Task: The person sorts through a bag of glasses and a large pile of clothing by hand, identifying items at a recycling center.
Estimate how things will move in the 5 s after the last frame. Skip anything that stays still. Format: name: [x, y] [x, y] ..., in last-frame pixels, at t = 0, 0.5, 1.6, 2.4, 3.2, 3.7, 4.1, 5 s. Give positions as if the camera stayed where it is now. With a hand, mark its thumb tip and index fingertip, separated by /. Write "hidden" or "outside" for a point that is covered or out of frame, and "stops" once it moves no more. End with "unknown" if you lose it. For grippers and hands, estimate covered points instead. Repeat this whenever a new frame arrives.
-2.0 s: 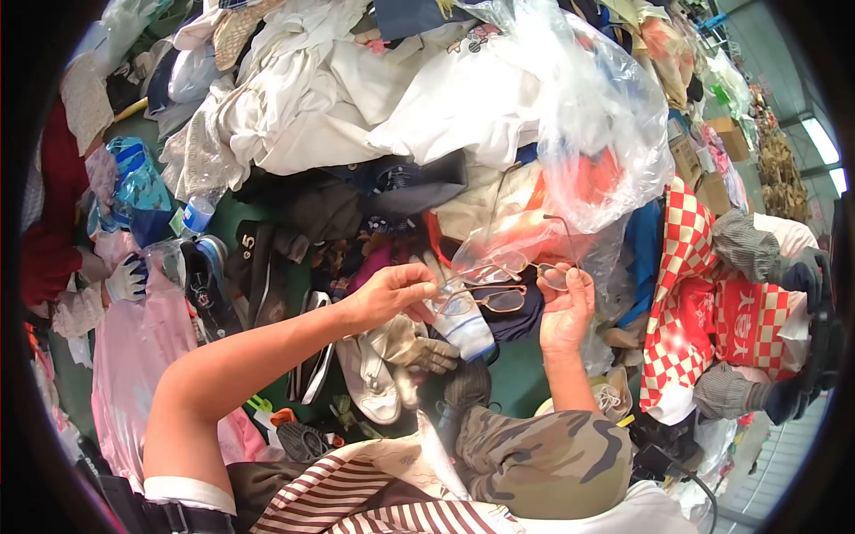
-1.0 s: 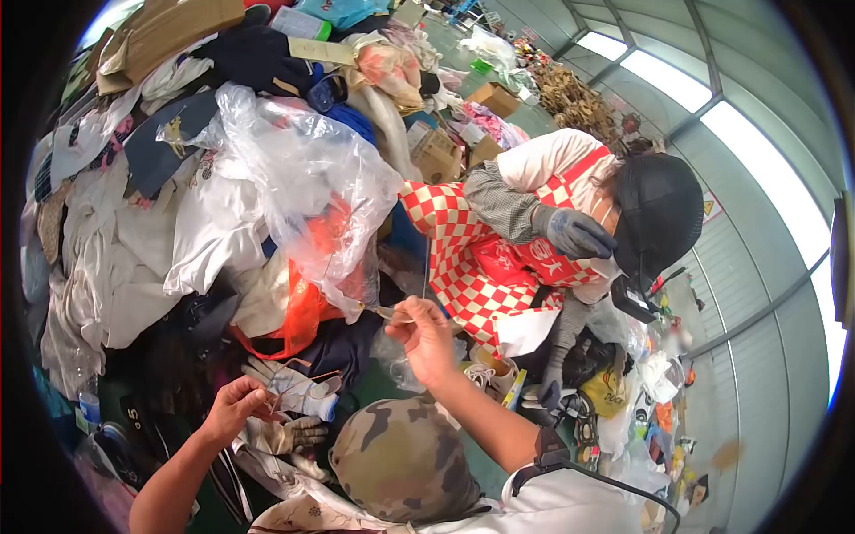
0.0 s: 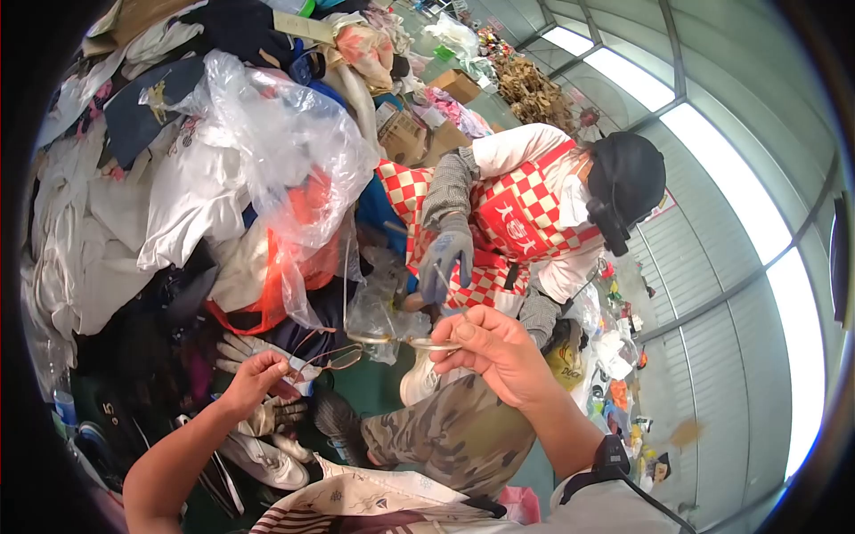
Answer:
thin metal-rimmed eyeglasses: [399, 340] [380, 297] [413, 320] [399, 297] [461, 298] [417, 383] [488, 302] [415, 335]
brown-framed tinted glasses: [325, 364] [300, 318] [318, 363] [304, 348] [301, 334] [282, 329] [281, 349] [281, 349]
left hand: [283, 362]/[288, 370] [253, 332]/[259, 336] [265, 339]/[273, 341] [248, 322]/[259, 321] [265, 313]/[270, 314] [259, 332]/[257, 332] [369, 369]/[329, 297] [319, 304]/[335, 315]
right hand: [467, 325]/[450, 335] [428, 312]/[432, 301] [466, 287]/[463, 280] [456, 272]/[451, 261] [496, 289]/[502, 282] [454, 413]/[460, 394] [499, 339]/[507, 318] [455, 325]/[467, 317]

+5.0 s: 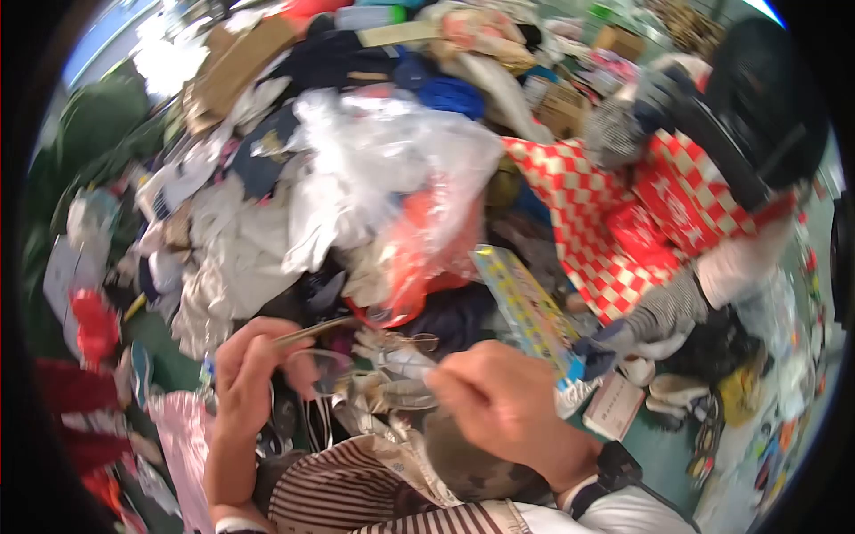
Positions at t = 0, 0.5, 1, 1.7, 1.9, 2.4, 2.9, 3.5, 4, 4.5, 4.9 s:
thin metal-rimmed eyeglasses: [358, 378] [311, 416] [308, 445] outside outside hidden hidden hidden hidden hidden hidden
left hand: [265, 333]/[301, 340] [204, 392]/[247, 394] [231, 452]/[226, 439] unknown
right hand: [431, 379]/[449, 373] [456, 438]/[462, 398] [434, 456]/[459, 423] outside outside outside unknown

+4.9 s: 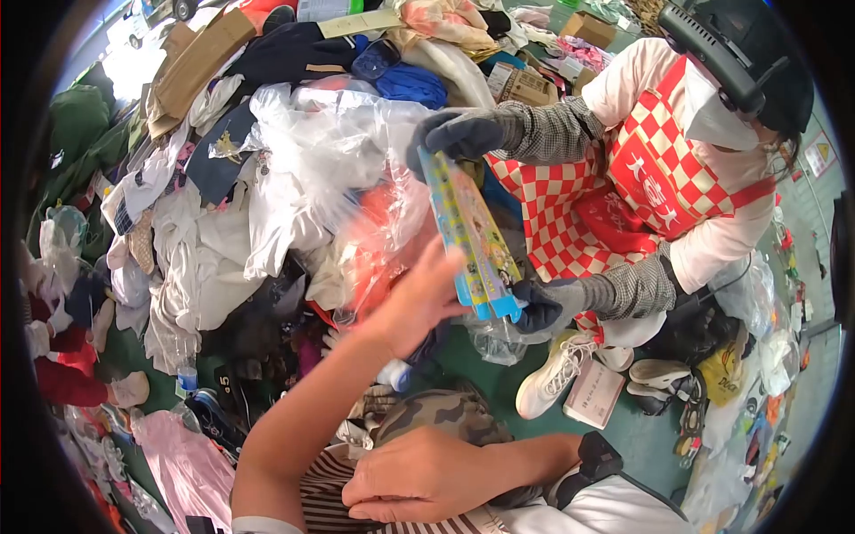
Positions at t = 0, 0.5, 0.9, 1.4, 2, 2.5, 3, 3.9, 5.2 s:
blue and yellow cartoon box: [470, 235] [468, 252] [417, 237] [357, 289] [305, 251] [213, 239] [186, 235] [173, 239] [214, 248]
left hand: [456, 243]/[469, 234] [438, 291]/[445, 267] [379, 256]/[385, 219] [334, 251]/[343, 239] [262, 215]/[273, 208] [171, 211]/[185, 200] [149, 208]/[160, 199] [139, 215]/[154, 209] [168, 208]/[187, 208]
right hand: [363, 511]/[351, 497] [409, 509]/[387, 496] [559, 241]/[498, 217] [460, 206]/[389, 213] [474, 295]/[417, 299] [402, 404]/[374, 399] [388, 405]/[368, 401] [399, 400]/[375, 400] [369, 330]/[335, 322]

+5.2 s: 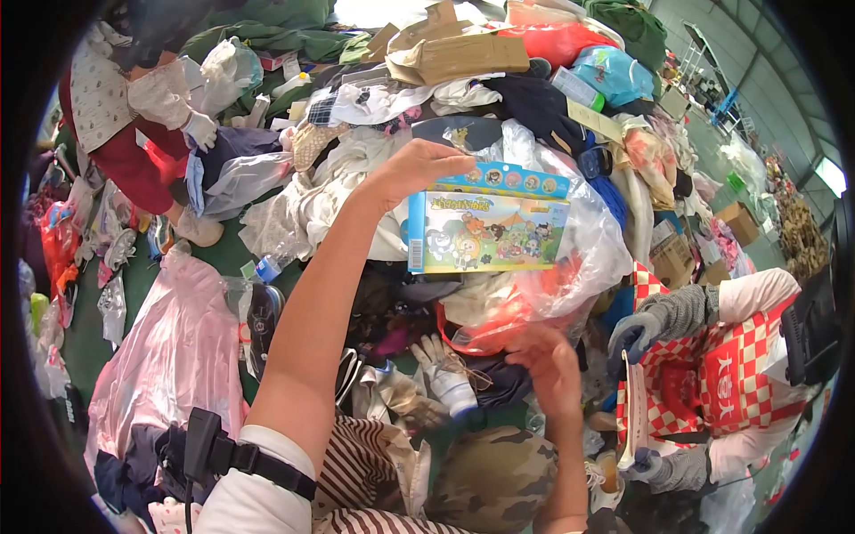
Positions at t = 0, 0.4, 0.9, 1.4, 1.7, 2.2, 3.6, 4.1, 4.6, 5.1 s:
blue and yellow cartoon box: [488, 219] [498, 235] [495, 231] [488, 223] [491, 230] [524, 281] [507, 332] stops
left hand: [472, 160]/[470, 171] [487, 176]/[483, 189] [483, 175]/[481, 183] [475, 174]/[475, 176] [484, 178]/[479, 177] [517, 232]/[515, 238] [433, 426]/[406, 254] [384, 526]/[486, 393] [408, 484]/[441, 423] [445, 405]/[474, 386]
right hand: [562, 351]/[522, 332] [597, 338]/[557, 320] [597, 334]/[553, 317] [565, 348]/[534, 340] [509, 372]/[510, 365] [474, 385]/[477, 379] [507, 387]/[509, 379] [663, 476]/[670, 466] [633, 486]/[639, 436] [622, 428]/[604, 394]

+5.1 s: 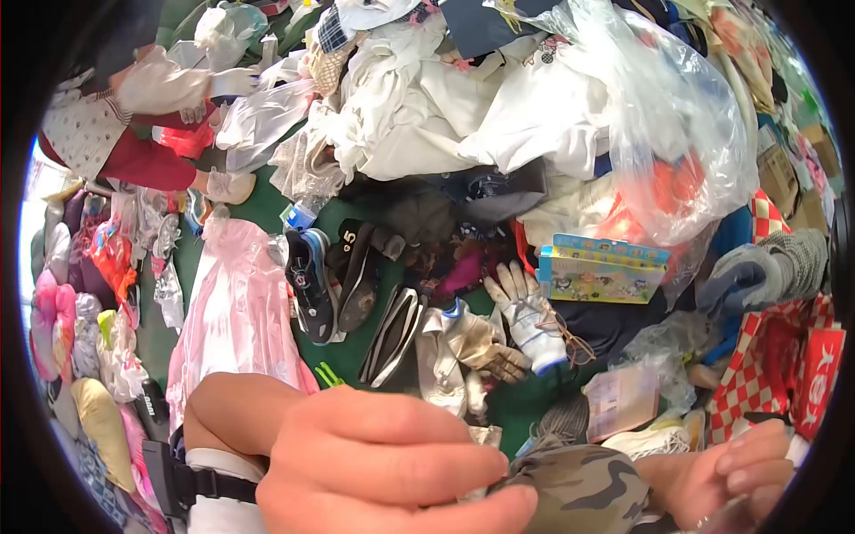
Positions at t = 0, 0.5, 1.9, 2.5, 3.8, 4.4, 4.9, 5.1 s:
thin metal-rimmed eyeglasses: [675, 523] [685, 364] [718, 385] stops
brown-framed tinted glasses: [566, 336] hidden [574, 319] [602, 281] [732, 505] hidden hidden hidden
left hand: outside [640, 306]/[648, 299] [577, 313]/[581, 305] [592, 285]/[599, 270] unknown

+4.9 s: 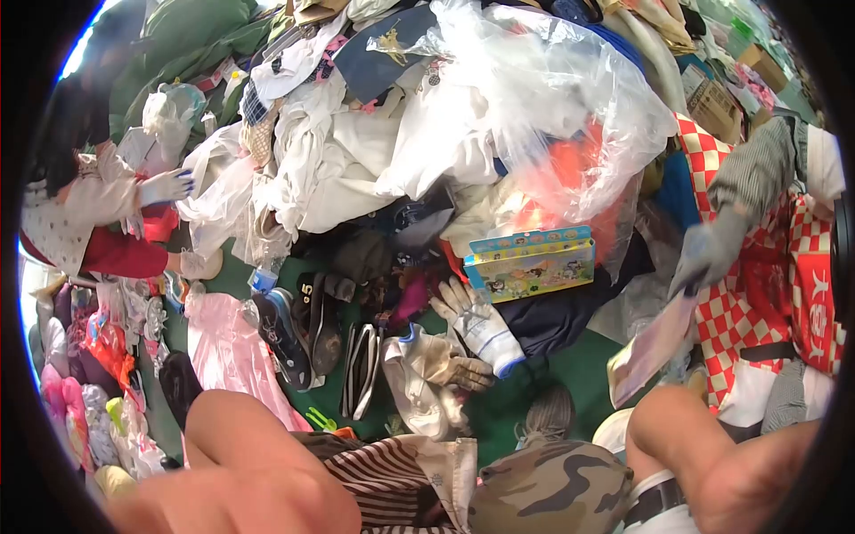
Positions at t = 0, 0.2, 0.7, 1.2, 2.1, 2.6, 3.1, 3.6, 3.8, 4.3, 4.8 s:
blue and yellow cartoon box: [530, 264] [530, 264] [516, 269] [494, 254] [441, 140] [413, 132] [453, 146] [461, 170] [457, 171] [462, 173] [466, 173]

